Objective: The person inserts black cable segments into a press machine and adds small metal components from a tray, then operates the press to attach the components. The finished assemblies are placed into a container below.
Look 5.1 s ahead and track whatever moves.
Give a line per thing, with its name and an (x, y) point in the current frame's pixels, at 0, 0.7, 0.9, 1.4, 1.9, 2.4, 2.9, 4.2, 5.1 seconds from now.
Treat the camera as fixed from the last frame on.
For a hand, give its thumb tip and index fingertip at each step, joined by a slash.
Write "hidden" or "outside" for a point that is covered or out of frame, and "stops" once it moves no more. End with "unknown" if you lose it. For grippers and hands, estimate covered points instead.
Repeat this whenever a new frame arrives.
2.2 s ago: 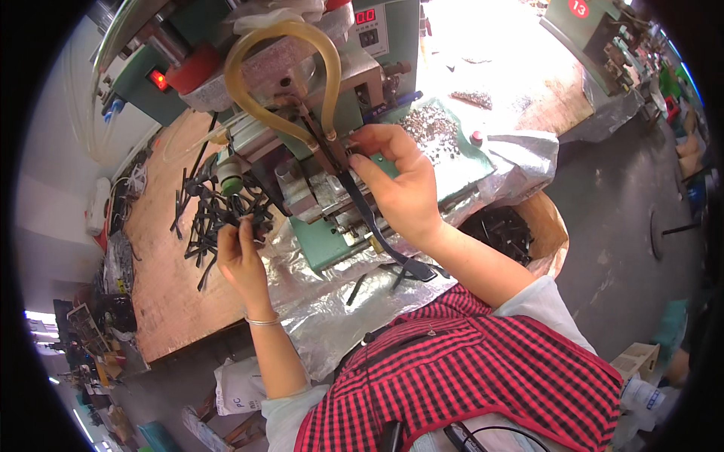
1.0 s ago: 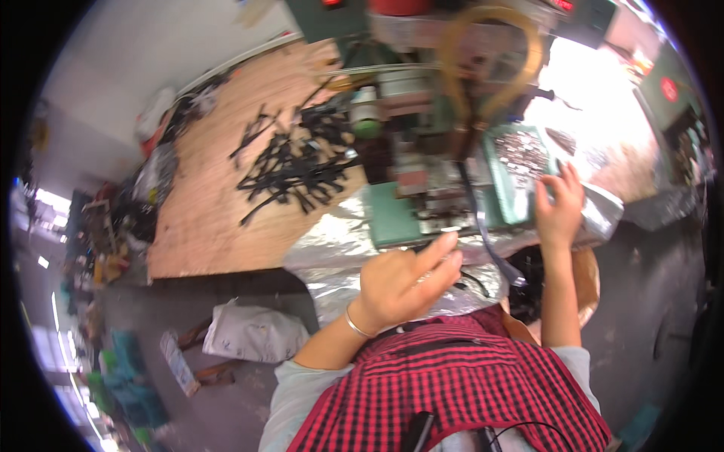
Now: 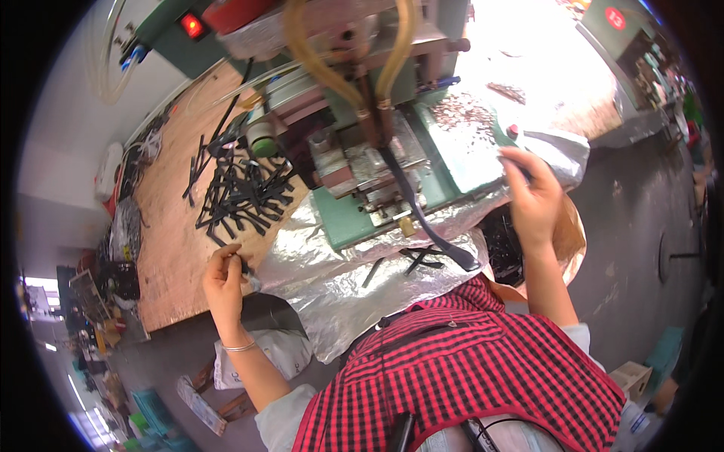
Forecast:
black plastic strip: (243, 266) (330, 248) (416, 215) (418, 213) (417, 212) (417, 212) (417, 212) hidden hidden
black plastic strip: hidden hidden hidden hidden hidden hidden (257, 188) (416, 213) (416, 213)
left hand: (235, 255)/(237, 245) (333, 238)/(330, 230) (410, 218)/(417, 209) (410, 208)/(419, 201) (249, 220)/(244, 211) (271, 188)/(268, 185) (245, 181)/(244, 179) (383, 254)/(381, 242) (236, 190)/(235, 184)
right hand: (505, 163)/(504, 153) (388, 152)/(396, 100) (426, 143)/(423, 89) (476, 153)/(477, 145) (487, 147)/(491, 134) (521, 165)/(520, 157) (402, 132)/(406, 100) (480, 146)/(485, 144) (514, 163)/(512, 154)

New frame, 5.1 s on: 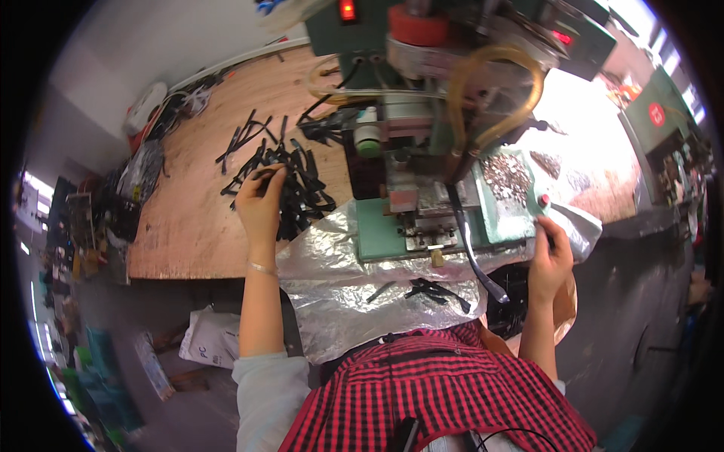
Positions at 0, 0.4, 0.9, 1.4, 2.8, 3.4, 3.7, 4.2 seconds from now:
black plastic strip: (264, 176) (317, 187) (443, 241) (440, 237) (468, 246) hidden hidden hidden
black plastic strip: hidden hidden hidden hidden hidden hidden (295, 151) (448, 232)
left hand: (284, 173)/(284, 167) (305, 177)/(313, 185) (466, 251)/(466, 240) (465, 246)/(467, 241) (317, 183)/(329, 174) (321, 185)/(333, 176) (303, 163)/(308, 154) (452, 202)/(474, 216)
right hand: (538, 228)/(538, 220) (457, 179)/(468, 156) (483, 190)/(483, 157) (522, 214)/(522, 203) (526, 227)/(528, 221) (454, 182)/(474, 144) (500, 200)/(498, 181) (518, 204)/(516, 191)

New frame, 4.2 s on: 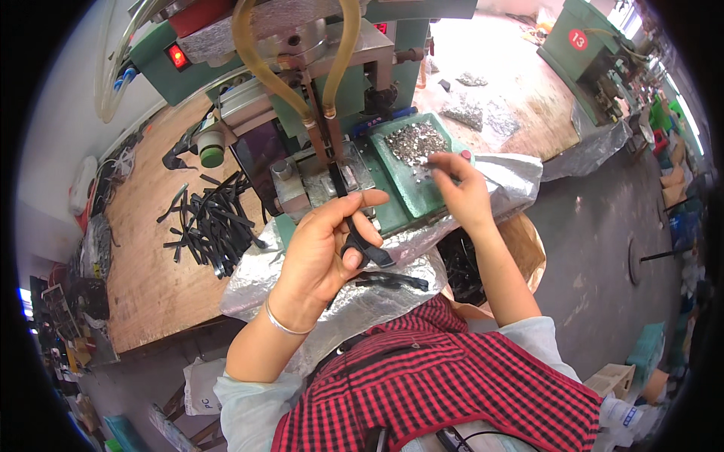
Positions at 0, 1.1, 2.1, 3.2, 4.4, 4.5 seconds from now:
black plastic strip: (352, 226) (367, 238) (367, 238) hidden hidden hidden
black plastic strip: hidden hidden hidden (355, 237) (377, 233) (377, 233)
left hand: (349, 194)/(379, 200) outside/(351, 447) (223, 219)/(225, 208) (369, 224)/(367, 217) (224, 212)/(221, 220) (219, 212)/(218, 221)
right hand: (437, 171)/(432, 158) (426, 182)/(430, 177) (398, 181)/(395, 170) (451, 164)/(446, 147) (475, 204)/(475, 197) (480, 206)/(480, 199)

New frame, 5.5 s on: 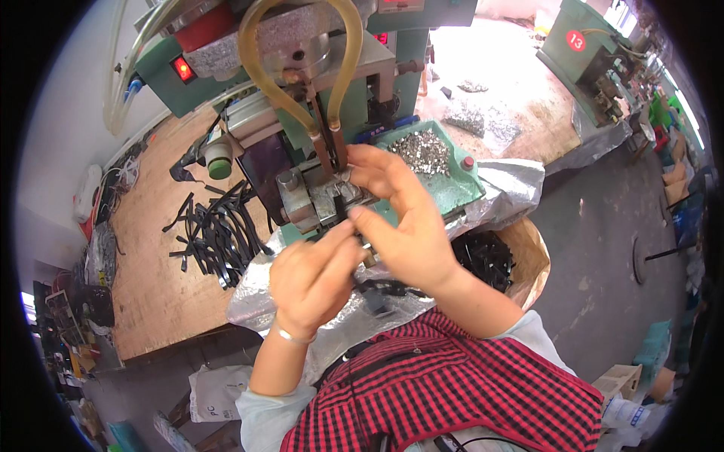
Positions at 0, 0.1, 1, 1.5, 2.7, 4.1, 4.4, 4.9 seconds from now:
black plastic strip: (354, 251) (366, 240) (380, 242) (380, 242) hidden hidden hidden hidden
black plastic strip: hidden hidden hidden (224, 224) (366, 248) (372, 243) stops
black plastic strip: hidden hidden hidden hidden hidden hidden (214, 230) (250, 241)
left hand: (353, 247)/(349, 241) (373, 239)/(368, 234) (301, 286)/(291, 275) (230, 223)/(226, 229) (376, 243)/(371, 236) (246, 218)/(235, 224) (224, 219)/(221, 223) (236, 230)/(237, 231)
right hand: (358, 208)/(356, 151) (382, 187)/(376, 141) (435, 176)/(439, 175) (470, 191)/(469, 182) (403, 175)/(395, 157) (443, 181)/(443, 174) (490, 203)/(491, 195) (354, 176)/(358, 153)

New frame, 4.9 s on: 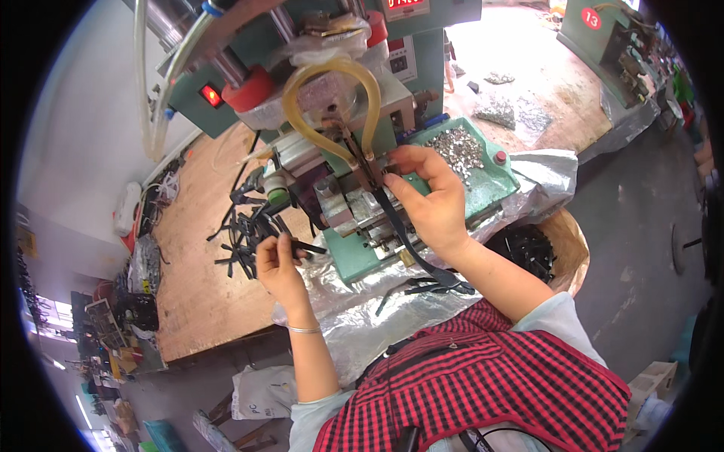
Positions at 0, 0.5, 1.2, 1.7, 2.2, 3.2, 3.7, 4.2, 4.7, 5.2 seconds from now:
black plastic strip: (294, 244) (395, 260) (412, 242) (412, 242) (412, 242) hidden hidden hidden hidden hidden
black plastic strip: hidden hidden hidden hidden (280, 254) (409, 242) stops
black plastic strip: hidden hidden hidden hidden hidden hidden hidden hidden (268, 203) (280, 230)
left hand: (280, 235)/(281, 235) (402, 255)/(393, 251) (403, 281)/(410, 270) (298, 255)/(302, 247) (268, 242)/(270, 236) (420, 245)/(420, 241) (420, 256)/(418, 242) (268, 197)/(263, 194) (273, 203)/(268, 200) (270, 222)/(279, 223)
right hand: (390, 178)/(392, 156) (391, 205)/(390, 148) (474, 187)/(481, 184) (473, 184)/(473, 175) (495, 190)/(494, 182) (443, 155)/(444, 123) (466, 185)/(468, 179) (476, 173)/(473, 163) (523, 203)/(521, 196) (399, 175)/(397, 164)

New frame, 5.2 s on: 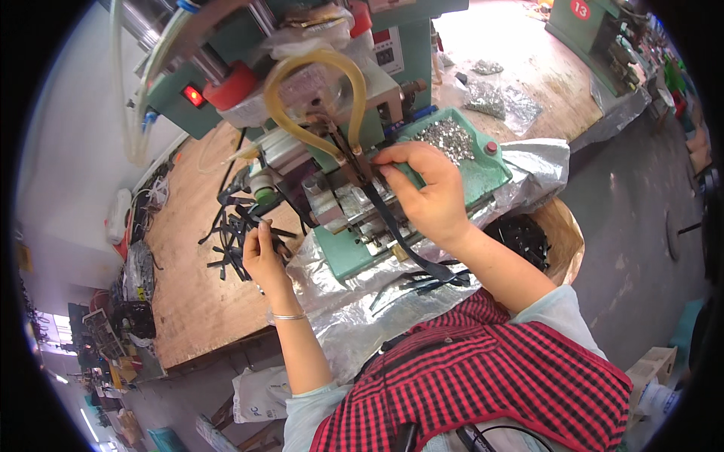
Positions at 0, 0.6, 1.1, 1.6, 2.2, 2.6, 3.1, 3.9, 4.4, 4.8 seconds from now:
black plastic strip: (269, 229) (372, 226) (393, 234) (400, 236) (400, 236) (400, 236) hidden hidden hidden hidden
black plastic strip: hidden hidden hidden hidden (263, 204) (277, 232) (383, 248) (402, 237) stops
left hand: (260, 222)/(268, 222) (374, 233)/(370, 223) (405, 232)/(404, 225) (254, 234)/(249, 229) (270, 217)/(269, 208) (267, 224)/(271, 226) (395, 248)/(385, 240) (378, 272)/(377, 261) (286, 240)/(275, 241) (277, 231)/(275, 234)
right hand: (388, 169)/(385, 158) (394, 177)/(384, 133) (466, 177)/(469, 171) (477, 171)/(477, 163) (507, 192)/(505, 184) (381, 174)/(382, 147) (381, 193)/(377, 140) (463, 170)/(465, 165) (458, 164)/(456, 156) (517, 188)/(518, 181)

